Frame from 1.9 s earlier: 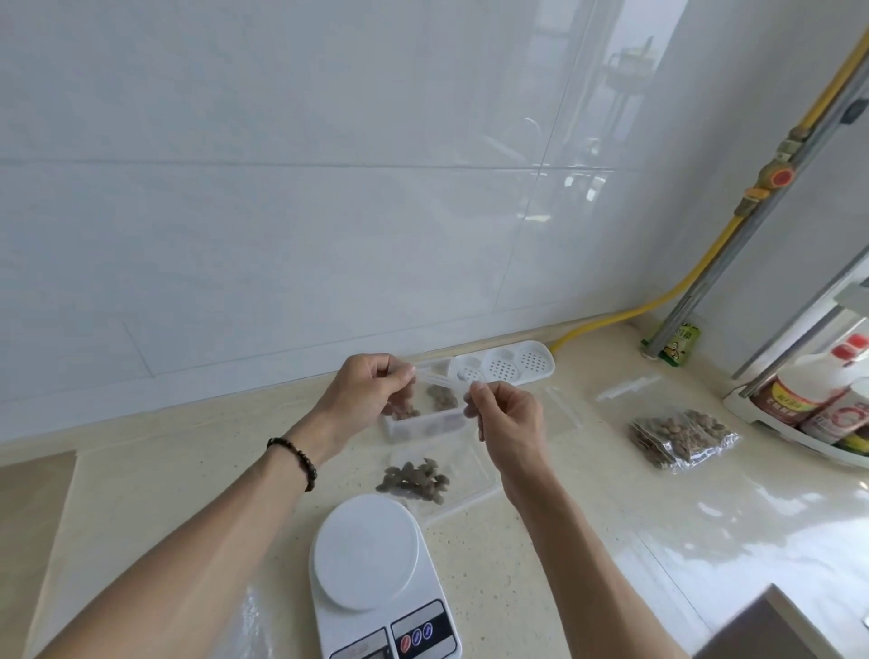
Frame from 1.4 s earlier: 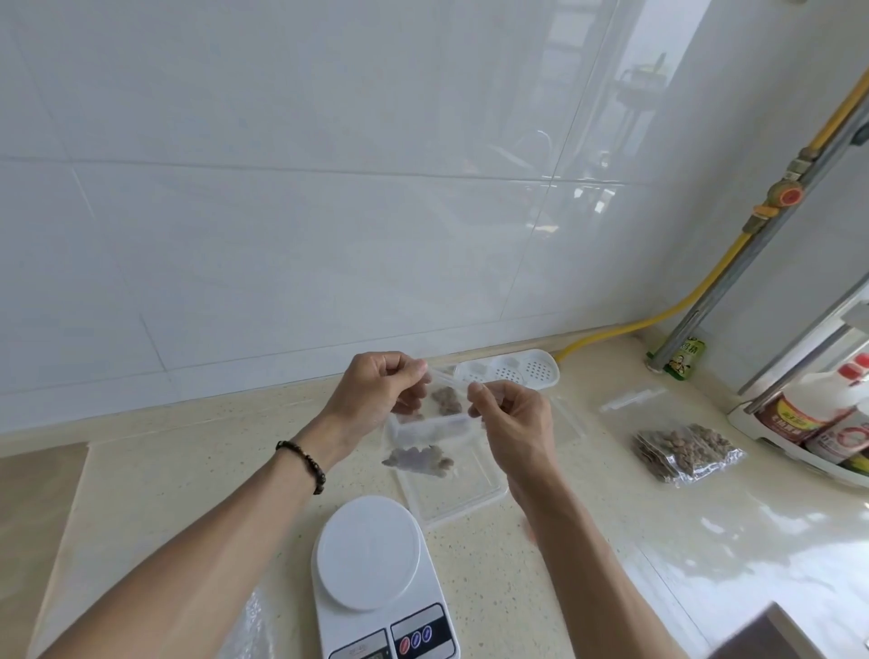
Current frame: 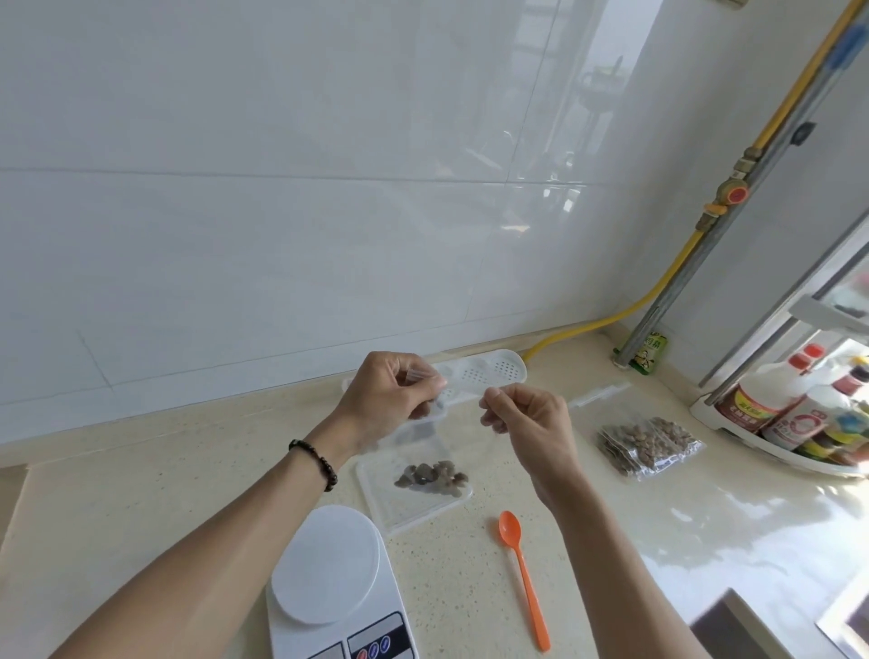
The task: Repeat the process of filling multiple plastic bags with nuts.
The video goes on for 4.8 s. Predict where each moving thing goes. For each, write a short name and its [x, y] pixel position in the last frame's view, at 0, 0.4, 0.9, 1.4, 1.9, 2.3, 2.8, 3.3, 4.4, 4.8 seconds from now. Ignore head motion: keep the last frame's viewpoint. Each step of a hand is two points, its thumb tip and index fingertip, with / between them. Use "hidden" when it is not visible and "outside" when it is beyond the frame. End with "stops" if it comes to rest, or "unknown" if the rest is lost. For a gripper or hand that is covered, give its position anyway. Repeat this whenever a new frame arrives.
clear zip bag of nuts: [441, 442] [567, 405] [659, 404] [641, 421] [627, 430] stops
clear zip bag: [506, 424] [506, 424] [506, 424] [506, 424] [506, 424] [506, 424] [563, 378] [394, 470] [328, 547] [328, 547]
left hand: [441, 379]/[441, 388] [565, 353]/[569, 363] [633, 367]/[629, 378] [624, 386]/[611, 384] [542, 412]/[527, 386] [501, 439]/[479, 395] [488, 415]/[491, 394] [335, 453]/[348, 438] outside/[272, 618] outside/[273, 645]
right hand: [487, 389]/[478, 408] [590, 376]/[573, 402] [693, 413]/[705, 416] [681, 424]/[690, 425] [595, 390]/[596, 385] [528, 412]/[534, 396] [556, 389]/[551, 373] [442, 468]/[443, 472] [391, 656]/[402, 603] outside/[380, 631]

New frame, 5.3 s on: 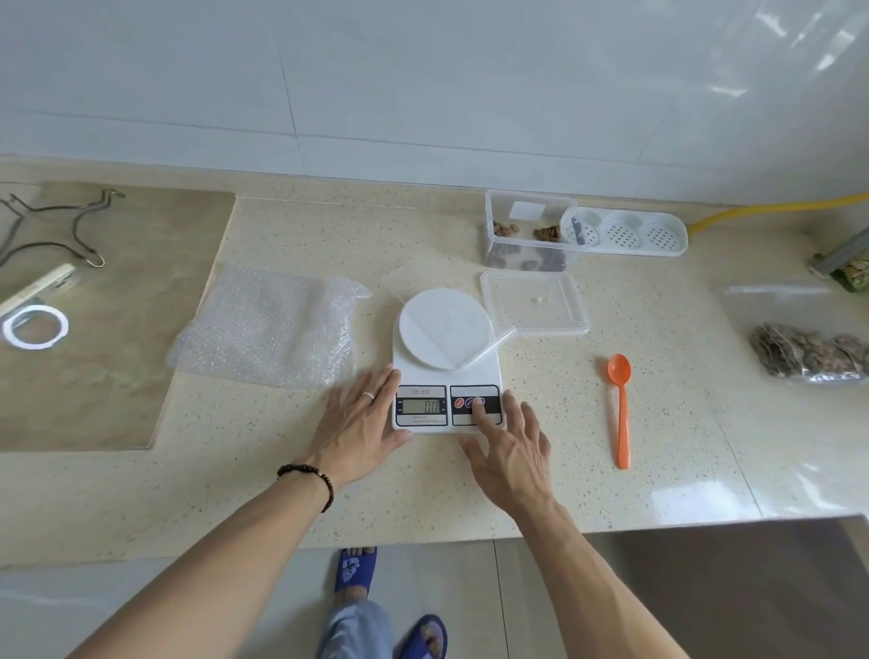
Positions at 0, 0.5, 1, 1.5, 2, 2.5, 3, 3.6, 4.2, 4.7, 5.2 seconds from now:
clear zip bag: [447, 317] [447, 317] [447, 317] [447, 317] [471, 295] [512, 238] [497, 227] [509, 210] [468, 222] [463, 229] [468, 224]
orange plastic spoon: [622, 406] [622, 406] [635, 399] [571, 309] [548, 214] [568, 128] [587, 107] [555, 111] [572, 190] [544, 185] [546, 173]
left hand: [412, 427]/[393, 365] [448, 424]/[433, 356] [531, 431]/[525, 369] [476, 348]/[467, 309] [498, 267]/[495, 273] [497, 208]/[497, 222] [449, 193]/[457, 197] [513, 227]/[506, 177] [480, 227]/[468, 198] [476, 232]/[463, 203] [482, 226]/[467, 198]
right hand: [465, 435]/[475, 395] [528, 422]/[550, 395] [625, 436]/[639, 416] [543, 358]/[547, 368] [529, 294]/[528, 295] [542, 226]/[534, 231] [562, 209]/[552, 204] [539, 175]/[537, 209] [602, 210]/[594, 204] [563, 221]/[559, 212] [567, 208]/[563, 202]

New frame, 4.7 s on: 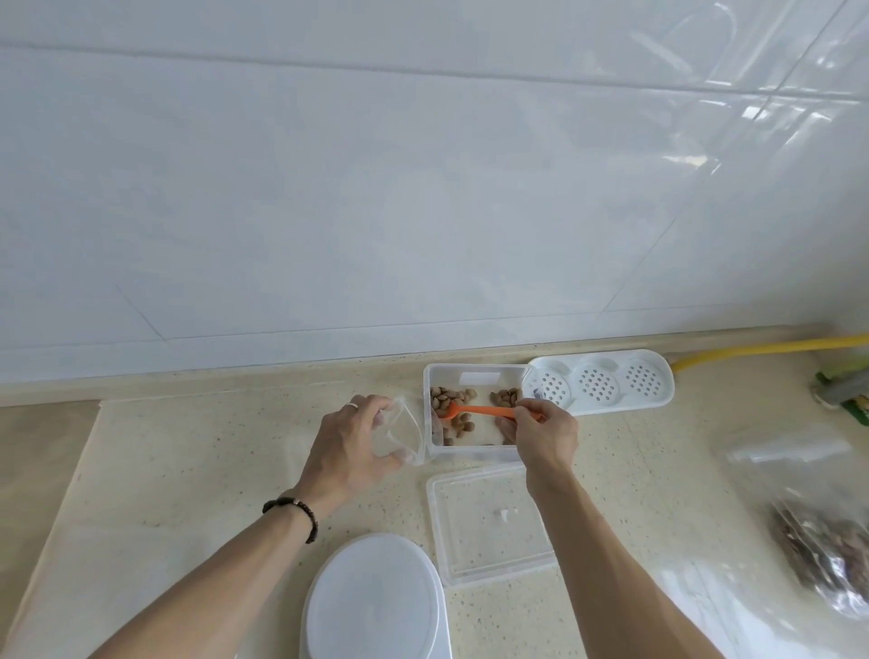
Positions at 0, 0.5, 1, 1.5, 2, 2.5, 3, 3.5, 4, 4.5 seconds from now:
clear zip bag: [396, 432] [402, 426] [441, 392] [447, 392] [436, 406] [440, 407] [432, 404] [436, 388] [437, 390] [429, 411]
orange plastic spoon: [489, 410] [488, 390] [527, 372] [531, 371] [541, 398] [510, 398] [501, 407] [528, 372] [502, 377] [543, 394]
left hand: [411, 450]/[392, 404] [417, 443]/[396, 398] [454, 408]/[430, 371] [462, 408]/[432, 368] [448, 418]/[419, 374] [448, 420]/[418, 371] [447, 421]/[418, 372] [449, 402]/[426, 364] [455, 404]/[427, 360] [445, 434]/[417, 381]
right hand: [522, 412]/[516, 402] [526, 393]/[520, 385] [588, 378]/[581, 371] [574, 368]/[561, 367] [567, 401]/[552, 412] [546, 405]/[528, 402] [546, 415]/[534, 406] [590, 380]/[575, 370] [553, 377]/[531, 377] [575, 385]/[559, 387]

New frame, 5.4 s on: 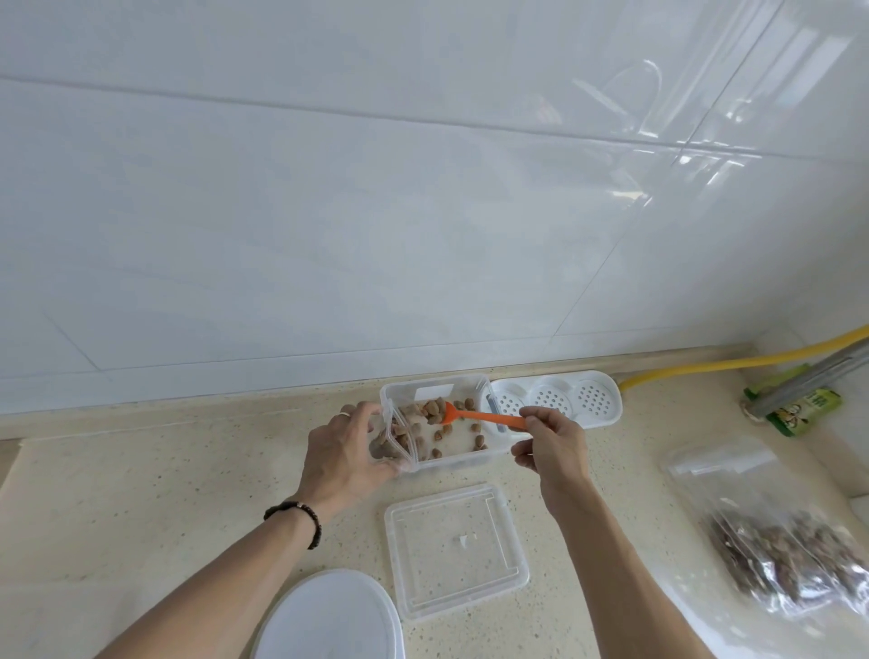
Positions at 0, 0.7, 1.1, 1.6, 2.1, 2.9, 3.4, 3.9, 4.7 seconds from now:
clear zip bag: [394, 436] [399, 423] [400, 421] [383, 427] [387, 431] [389, 412] [415, 400] [437, 428] [523, 629]
orange plastic spoon: [482, 416] [439, 418] [452, 395] [489, 404] [445, 425] [483, 395] [471, 388] [547, 426] outside
left hand: [410, 463]/[382, 408] [420, 441]/[389, 397] [413, 438]/[383, 397] [399, 446]/[366, 400] [403, 452]/[372, 402] [408, 429]/[377, 383] [427, 420]/[394, 372] [446, 452]/[409, 396] outside/[508, 543]
right hand: [532, 424]/[520, 415] [482, 399]/[464, 405] [502, 388]/[483, 385] [529, 397]/[509, 394] [481, 421]/[464, 422] [536, 410]/[522, 400] [517, 381]/[496, 383] [594, 433]/[584, 413] outside

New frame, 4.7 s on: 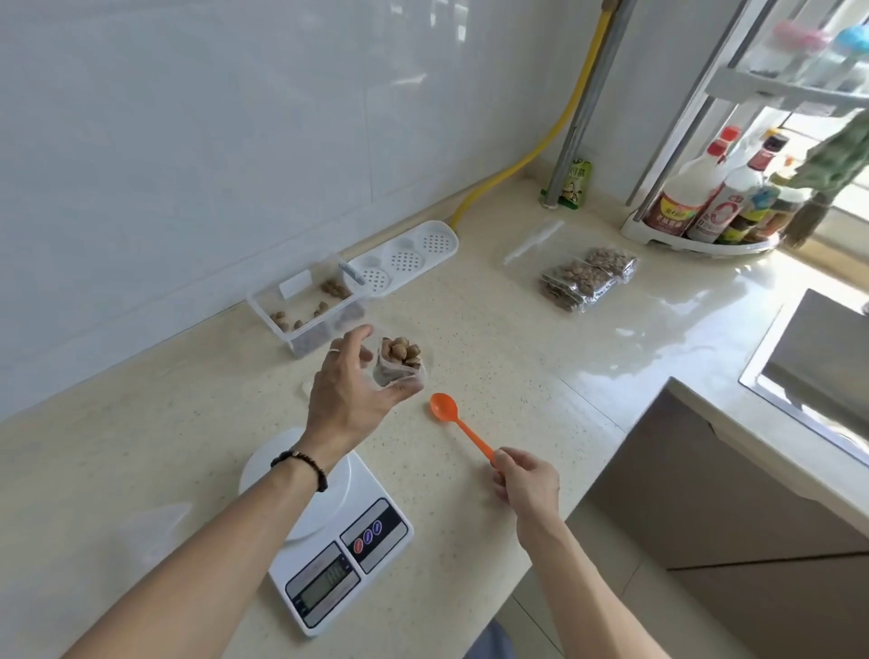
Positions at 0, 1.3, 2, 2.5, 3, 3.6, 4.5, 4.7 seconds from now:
clear zip bag: [399, 363] [302, 306] [286, 333] [281, 390] [297, 439] [305, 464] stops
left hand: [424, 379]/[371, 325] [275, 312]/[264, 290] [233, 308]/[246, 328] [245, 311]/[260, 332] [261, 420]/[264, 424] [277, 436]/[266, 419] [247, 543]/[222, 505] [251, 528]/[225, 490]
right hand: [499, 459]/[491, 454] [346, 277]/[353, 302] [320, 281]/[330, 307] [274, 344]/[301, 314] [377, 365]/[367, 371] [391, 402]/[412, 383] [299, 457]/[304, 402] [299, 449]/[314, 393]

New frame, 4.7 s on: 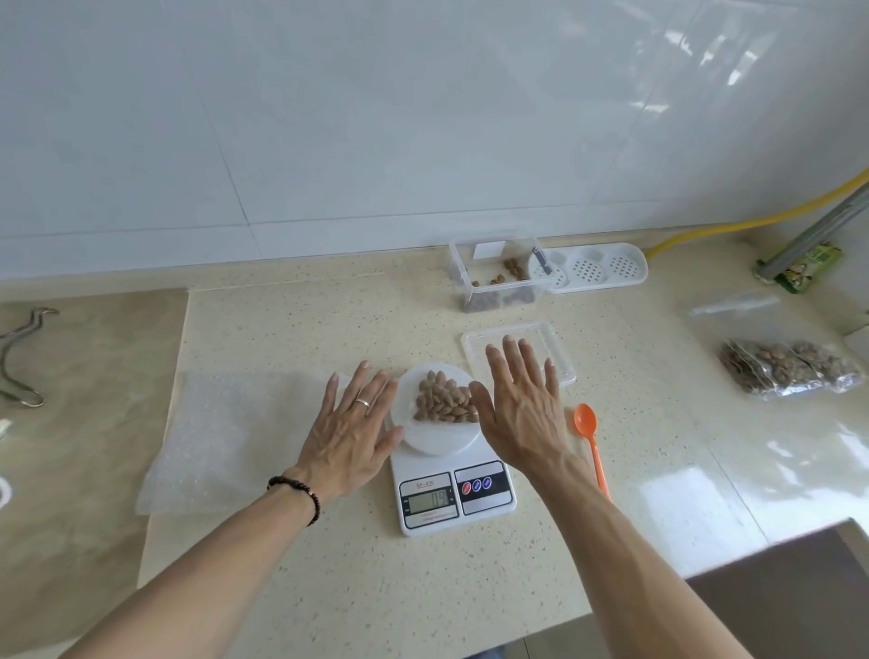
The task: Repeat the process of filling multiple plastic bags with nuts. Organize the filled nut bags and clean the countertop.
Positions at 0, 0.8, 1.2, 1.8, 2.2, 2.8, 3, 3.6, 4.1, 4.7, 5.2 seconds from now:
clear zip bag: [445, 398] [485, 407] [484, 343] [494, 335] [506, 316] [513, 295] [526, 302] [697, 290] [820, 323] [801, 327] [805, 326]
left hand: [400, 422]/[385, 384] [535, 358]/[525, 349] [522, 285]/[510, 303] [531, 246]/[521, 267] [550, 253]/[538, 272] [520, 223]/[516, 237] [536, 226]/[535, 241] [665, 226]/[665, 236] [755, 287]/[754, 292] [729, 296]/[705, 278] [600, 330]/[576, 297]
right hand: [476, 378]/[493, 342] [543, 427]/[550, 424] [544, 351]/[548, 359] [558, 286]/[553, 298] [555, 271]/[556, 290] [576, 254]/[570, 277] [580, 246]/[578, 272] [699, 345]/[704, 346] [820, 353]/[840, 354] [804, 342]/[810, 341] [640, 310]/[644, 284]

